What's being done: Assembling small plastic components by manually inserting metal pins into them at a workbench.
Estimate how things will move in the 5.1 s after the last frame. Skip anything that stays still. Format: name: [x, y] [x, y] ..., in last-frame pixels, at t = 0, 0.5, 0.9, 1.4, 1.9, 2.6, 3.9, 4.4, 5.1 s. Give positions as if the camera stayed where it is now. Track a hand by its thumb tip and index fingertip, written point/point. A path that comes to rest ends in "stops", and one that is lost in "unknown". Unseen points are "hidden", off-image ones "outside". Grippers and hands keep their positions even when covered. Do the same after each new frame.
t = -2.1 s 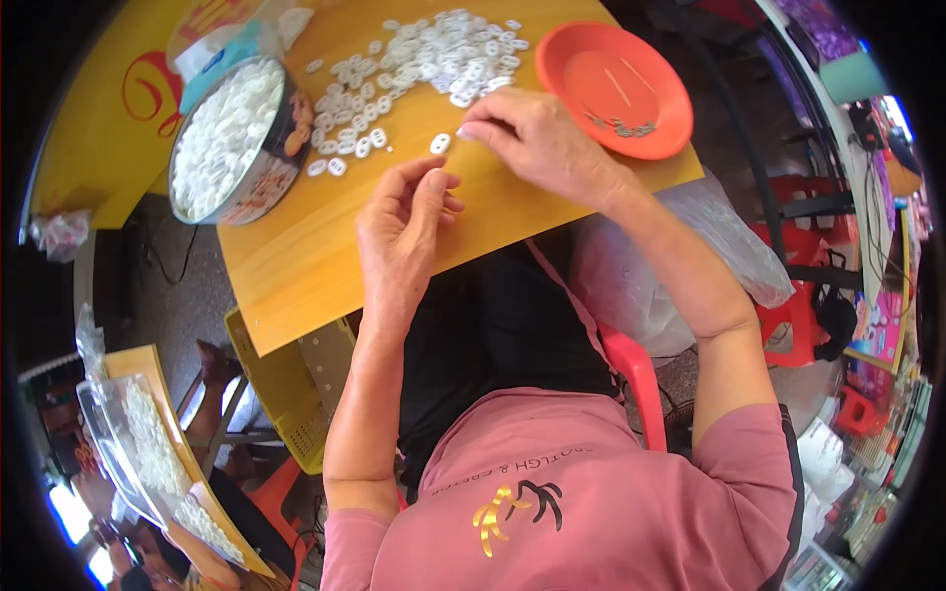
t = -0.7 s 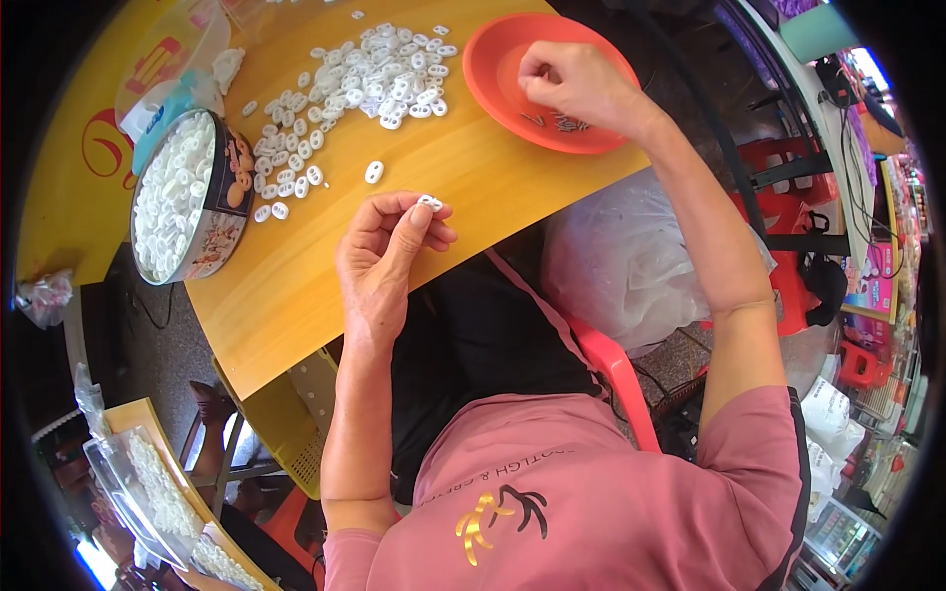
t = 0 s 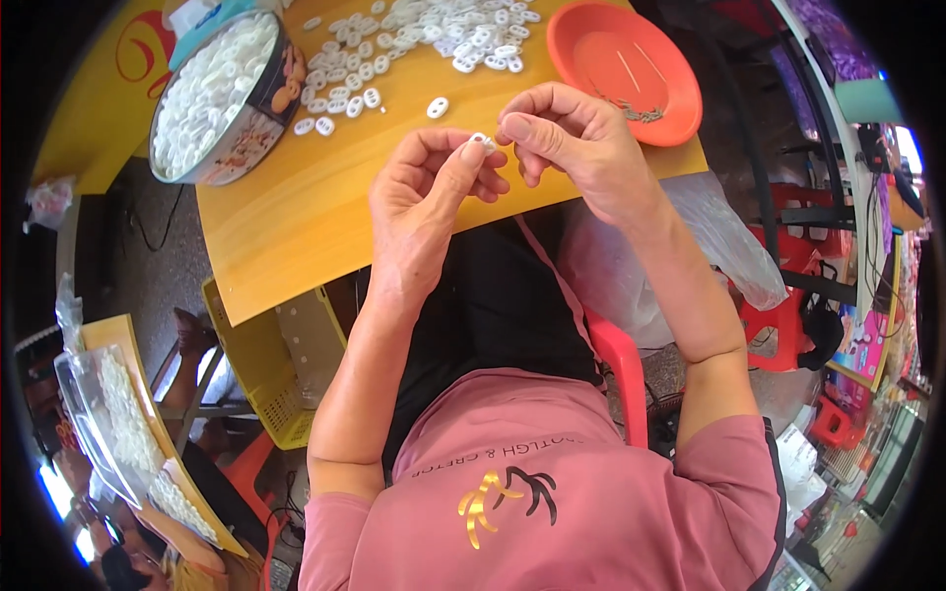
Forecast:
white oval plastic piece: [482, 143] [471, 144] [463, 145] [467, 150] [448, 153] [427, 167] [427, 151] [430, 153] [419, 150]
white oval plastic piece: [438, 108] [438, 108] [438, 108] [438, 108] [438, 108] [438, 108] [447, 132] [443, 136] [424, 142]
small metal pin: [495, 139] [479, 152] [473, 152] [465, 152] [458, 152] hidden [438, 150] [440, 152] hidden
right hand: [517, 121]/[502, 122] [494, 126]/[484, 128] [482, 135]/[487, 129] [473, 144]/[490, 139] [470, 139]/[481, 129] [455, 153]/[462, 148] [462, 134]/[440, 117] [461, 130]/[437, 115] [440, 146]/[421, 130]

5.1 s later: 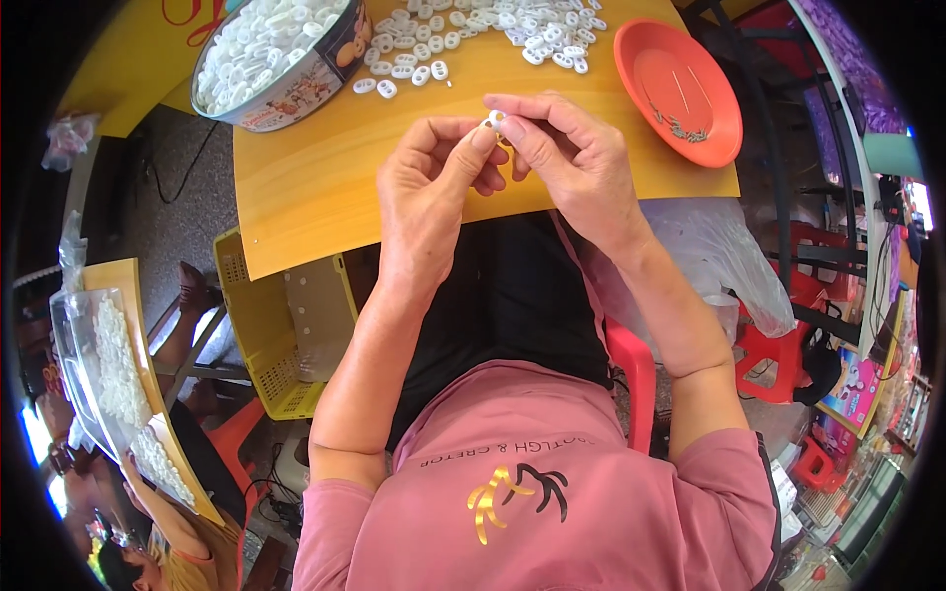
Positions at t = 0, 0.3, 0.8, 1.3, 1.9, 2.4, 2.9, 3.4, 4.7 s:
white oval plastic piece: [488, 127] [483, 144] [466, 162] [403, 197] hidden hidden hidden hidden hidden
white oval plastic piece: [497, 120] [492, 131] [476, 153] [409, 192] hidden hidden hidden hidden hidden
white oval plastic piece: hidden hidden hidden hidden hidden [498, 61] [498, 98] [513, 126] hidden
left hand: [486, 133]/[489, 134] [468, 151]/[473, 132] [473, 167]/[508, 128] [409, 208]/[428, 164] [262, 296]/[251, 285] [255, 273]/[247, 262] [427, 156]/[434, 137] [489, 118]/[508, 130] unknown
right hand: [512, 127]/[493, 108] [514, 134]/[485, 103] [505, 152]/[499, 67] [449, 179]/[432, 81] [480, 37]/[478, 33] [502, 53]/[509, 50] [507, 79]/[498, 57] [538, 127]/[525, 107] [658, 104]/[667, 103]

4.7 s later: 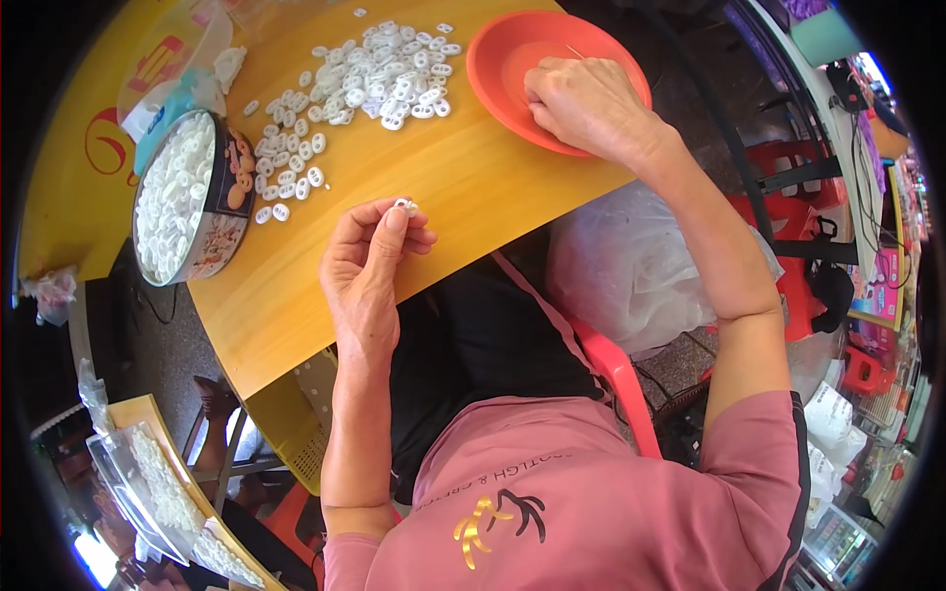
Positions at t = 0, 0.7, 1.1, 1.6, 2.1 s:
small metal pin: hidden [393, 224] [389, 240] [387, 242] hidden
right hand: [548, 101]/[557, 96] [401, 210]/[391, 200] [388, 219]/[384, 213] [385, 228]/[387, 217] [394, 222]/[404, 212]

